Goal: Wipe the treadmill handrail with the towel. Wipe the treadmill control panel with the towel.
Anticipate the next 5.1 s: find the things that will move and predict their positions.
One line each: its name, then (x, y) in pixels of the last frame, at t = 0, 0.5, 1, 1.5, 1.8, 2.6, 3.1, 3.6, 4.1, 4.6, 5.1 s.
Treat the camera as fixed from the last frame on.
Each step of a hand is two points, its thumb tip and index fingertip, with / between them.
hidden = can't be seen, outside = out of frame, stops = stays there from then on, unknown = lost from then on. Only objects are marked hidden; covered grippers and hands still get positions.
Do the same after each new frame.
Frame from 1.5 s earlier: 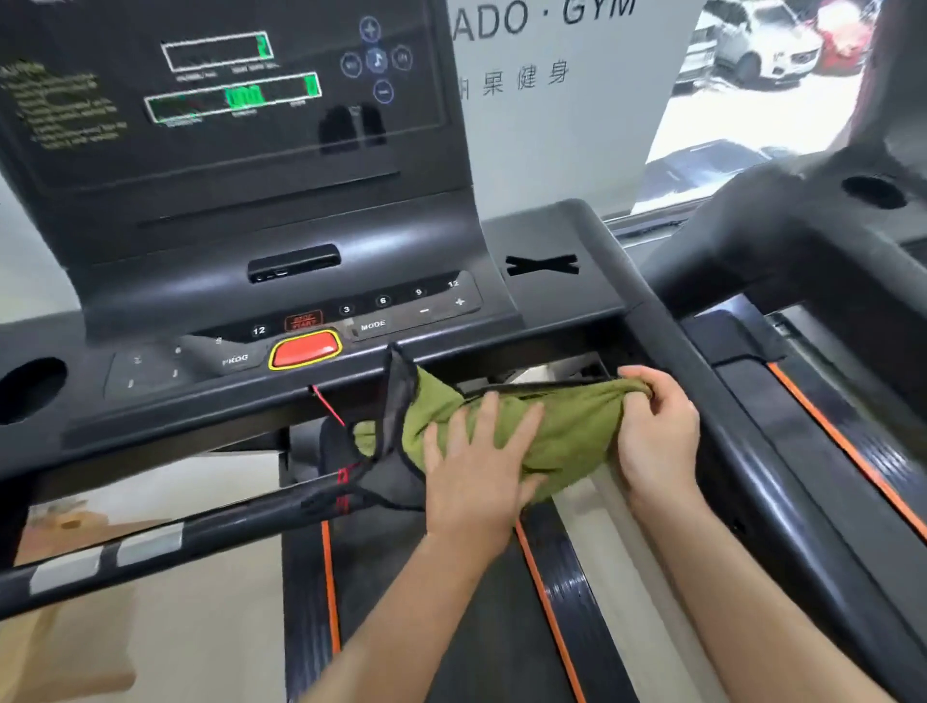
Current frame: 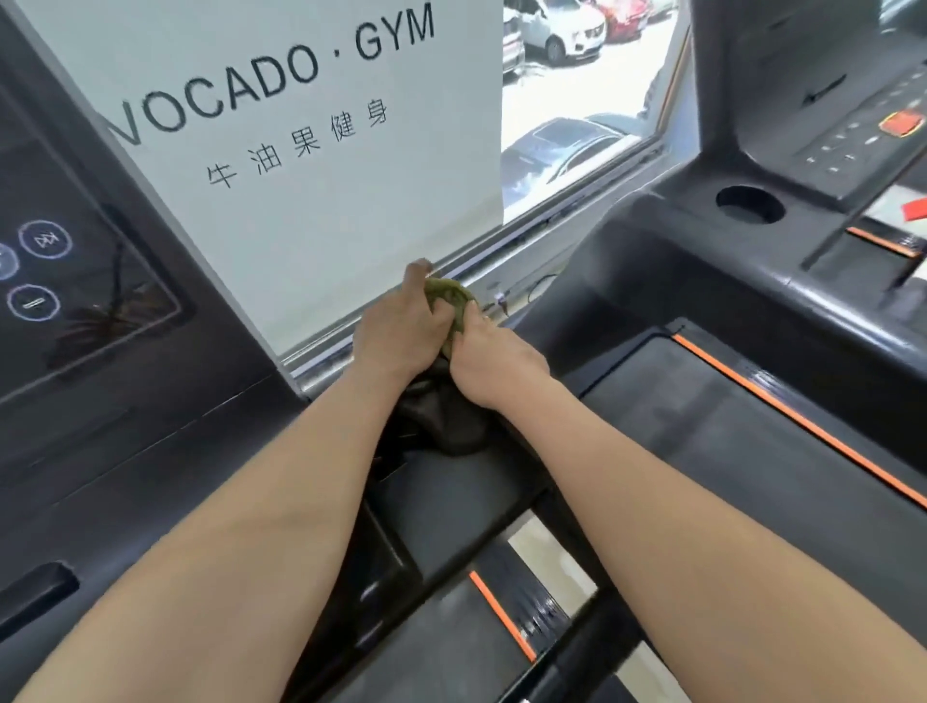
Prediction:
green and dark gray towel: (446, 362) (608, 507) (740, 621) outside outside hidden hidden hidden outside outside outside
left hand: (434, 299)/(425, 266) (645, 438)/(626, 419) (812, 585)/(763, 566) outside outside unknown
right hand: (464, 343)/(472, 310) (646, 474)/(642, 442) (799, 624)/(774, 620) outside outside unknown

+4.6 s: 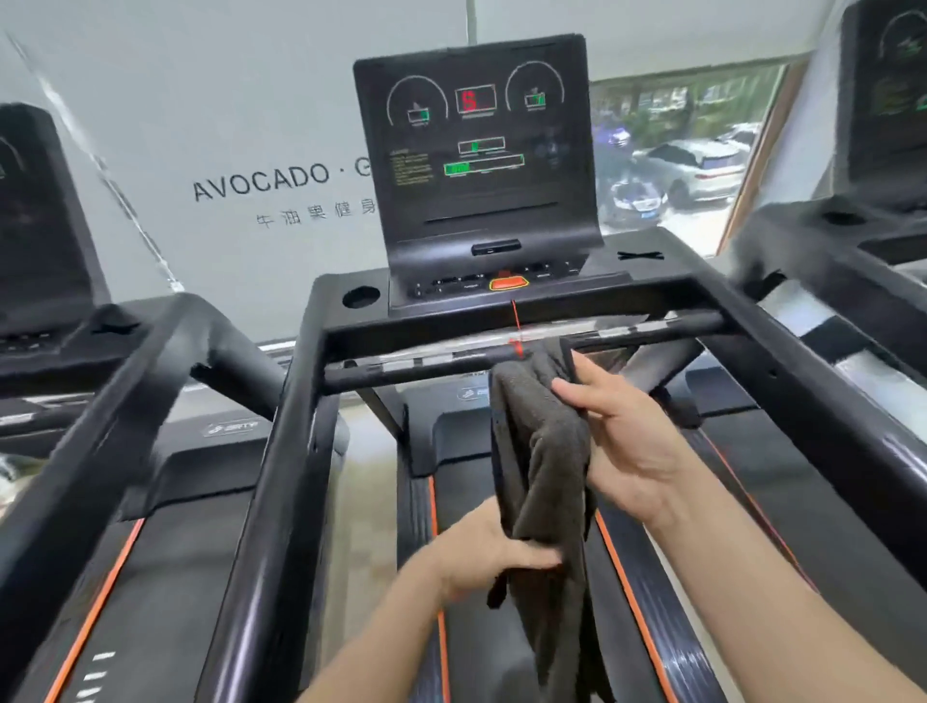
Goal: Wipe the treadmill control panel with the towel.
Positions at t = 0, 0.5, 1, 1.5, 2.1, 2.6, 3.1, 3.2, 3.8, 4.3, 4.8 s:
green and dark gray towel: (547, 493) (474, 397) (399, 374) (401, 392) (442, 364) (455, 379) (488, 369) (511, 369) (439, 337) (565, 254) (588, 338)
left hand: (561, 568)/(564, 538) (415, 407)/(412, 377) (344, 342)/(335, 326) (327, 360)/(313, 334) (388, 384)/(394, 349) (430, 386)/(426, 369) (486, 384)/(478, 359) (502, 384)/(494, 357) (418, 338)/(429, 337) (530, 265)/(536, 232) (556, 358)/(551, 326)
right hand: (545, 389)/(523, 350) (511, 316)/(505, 303) (434, 325)/(446, 307) (355, 387)/(360, 374) (397, 379)/(402, 367) (468, 388)/(467, 355) (509, 361)/(501, 348) (532, 364)/(532, 353) (455, 305)/(457, 321) (586, 227)/(575, 198) (622, 318)/(631, 318)

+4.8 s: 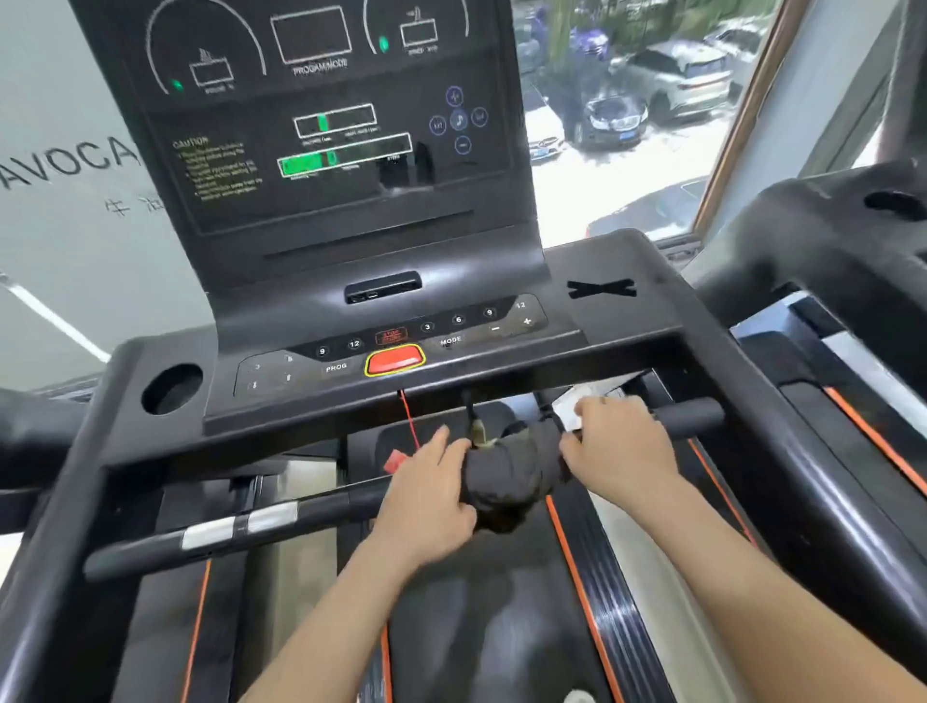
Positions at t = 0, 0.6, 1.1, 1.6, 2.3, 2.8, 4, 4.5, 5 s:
green and dark gray towel: (514, 467) (476, 510) (457, 511) (565, 453) (638, 488) (491, 477) (612, 379) (613, 301) (628, 298)
left hand: (464, 503)/(461, 435) (412, 462)/(421, 461) (417, 462)/(416, 470) (501, 470)/(515, 427) (638, 427)/(634, 398) (492, 487)/(472, 453) (579, 302)/(590, 273) (585, 311)/(568, 291) (583, 335)/(565, 298)
right hand: (567, 437)/(581, 430) (442, 482)/(472, 461) (435, 452)/(467, 470) (506, 466)/(510, 472) (662, 439)/(660, 415) (501, 483)/(509, 445) (614, 290)/(623, 268) (557, 249)/(553, 242) (560, 248)/(557, 237)

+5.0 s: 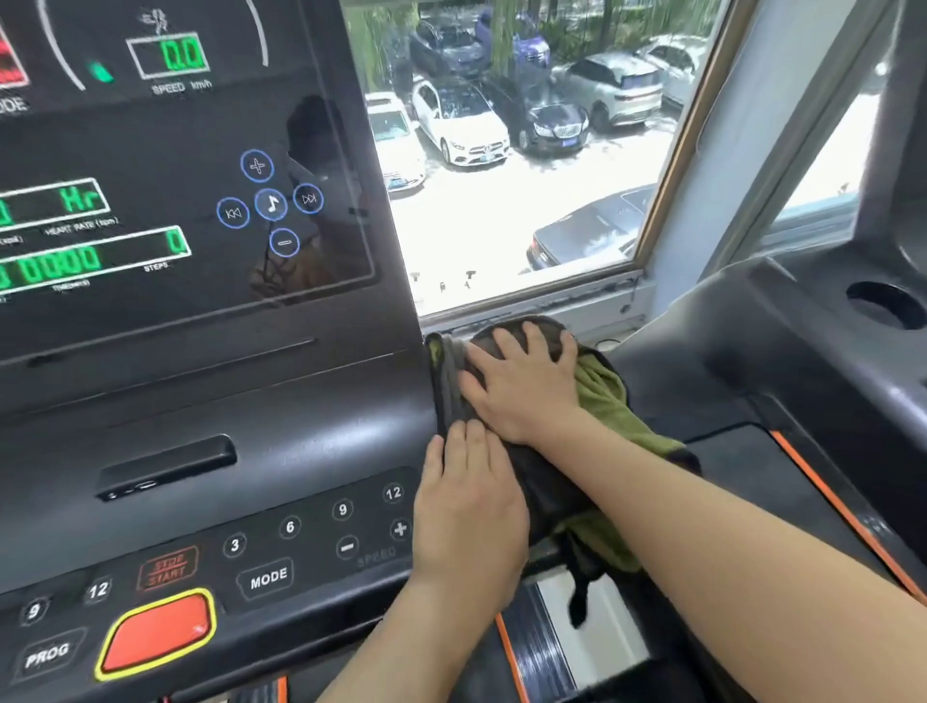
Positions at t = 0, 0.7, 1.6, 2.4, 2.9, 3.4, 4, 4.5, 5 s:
green and dark gray towel: (558, 457) (646, 556) (667, 593) (608, 530) (610, 535) (602, 533) (582, 475) (629, 513) (569, 406)
left hand: (493, 526)/(468, 457) (602, 547)/(584, 475) (605, 580)/(604, 572) (485, 535)/(486, 524) (482, 537)/(490, 534) (497, 519)/(489, 502) (540, 497)/(516, 437) (589, 512)/(569, 447) (545, 418)/(543, 340)
right hand: (462, 373)/(461, 346) (603, 452)/(638, 411) (563, 480)/(580, 458) (483, 439)/(494, 446) (490, 460)/(467, 454) (510, 425)/(496, 413) (511, 410)/(498, 361) (581, 425)/(615, 377) (535, 323)/(547, 316)

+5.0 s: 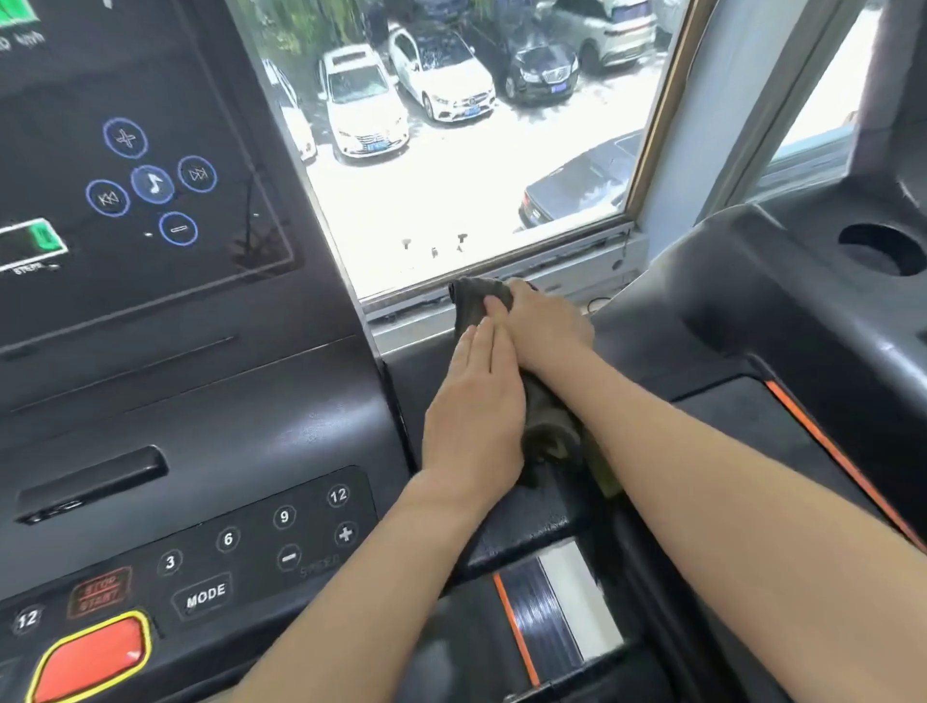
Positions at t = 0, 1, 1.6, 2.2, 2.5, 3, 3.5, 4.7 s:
green and dark gray towel: (533, 384) (579, 504) (653, 623) outside outside outside hidden outside
left hand: (504, 401)/(498, 316) (554, 553)/(547, 487) (630, 593)/(627, 523) outside outside outside unknown
right hand: (495, 296)/(511, 286) (564, 436)/(609, 395) (650, 558)/(689, 508) outside outside outside unknown

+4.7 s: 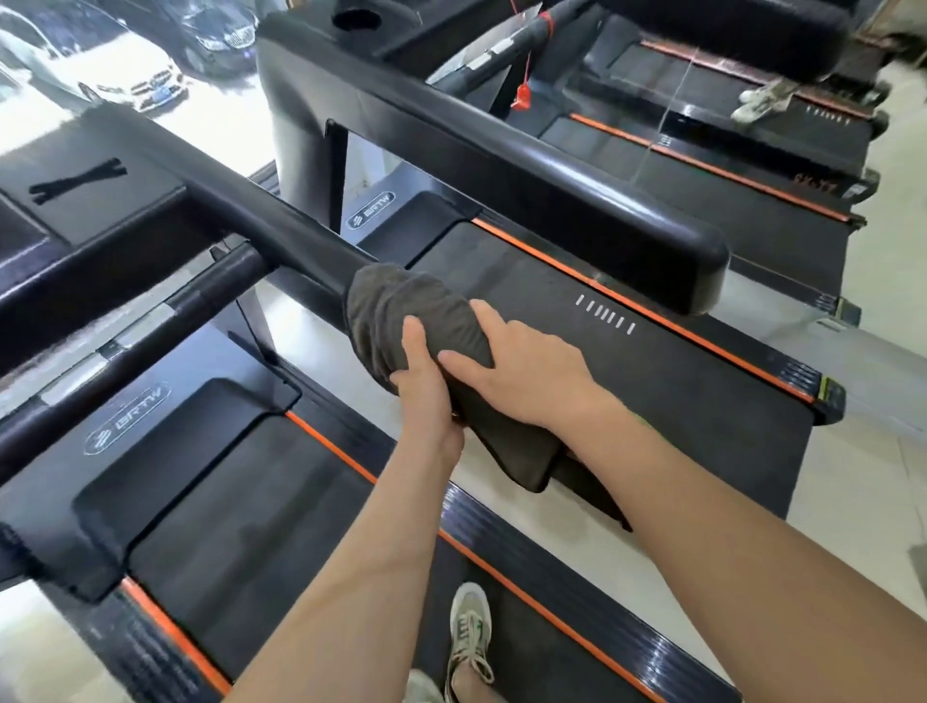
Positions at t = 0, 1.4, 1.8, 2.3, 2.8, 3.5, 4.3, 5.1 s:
green and dark gray towel: (456, 370) (505, 398) (381, 317) (570, 421) (566, 411) (404, 317) (217, 212) (128, 168)
left hand: (418, 308)/(426, 347) (455, 333)/(434, 360) (339, 266)/(338, 302) (539, 414)/(485, 400) (597, 419)/(582, 382) (388, 271)/(383, 257) (190, 147)/(187, 129) (104, 151)/(76, 155)
right hand: (441, 350)/(473, 295) (465, 368)/(491, 306) (343, 268)/(353, 231) (567, 366)/(588, 383) (586, 483)/(592, 393) (377, 322)/(412, 242) (187, 188)/(216, 133) (134, 180)/(107, 146)

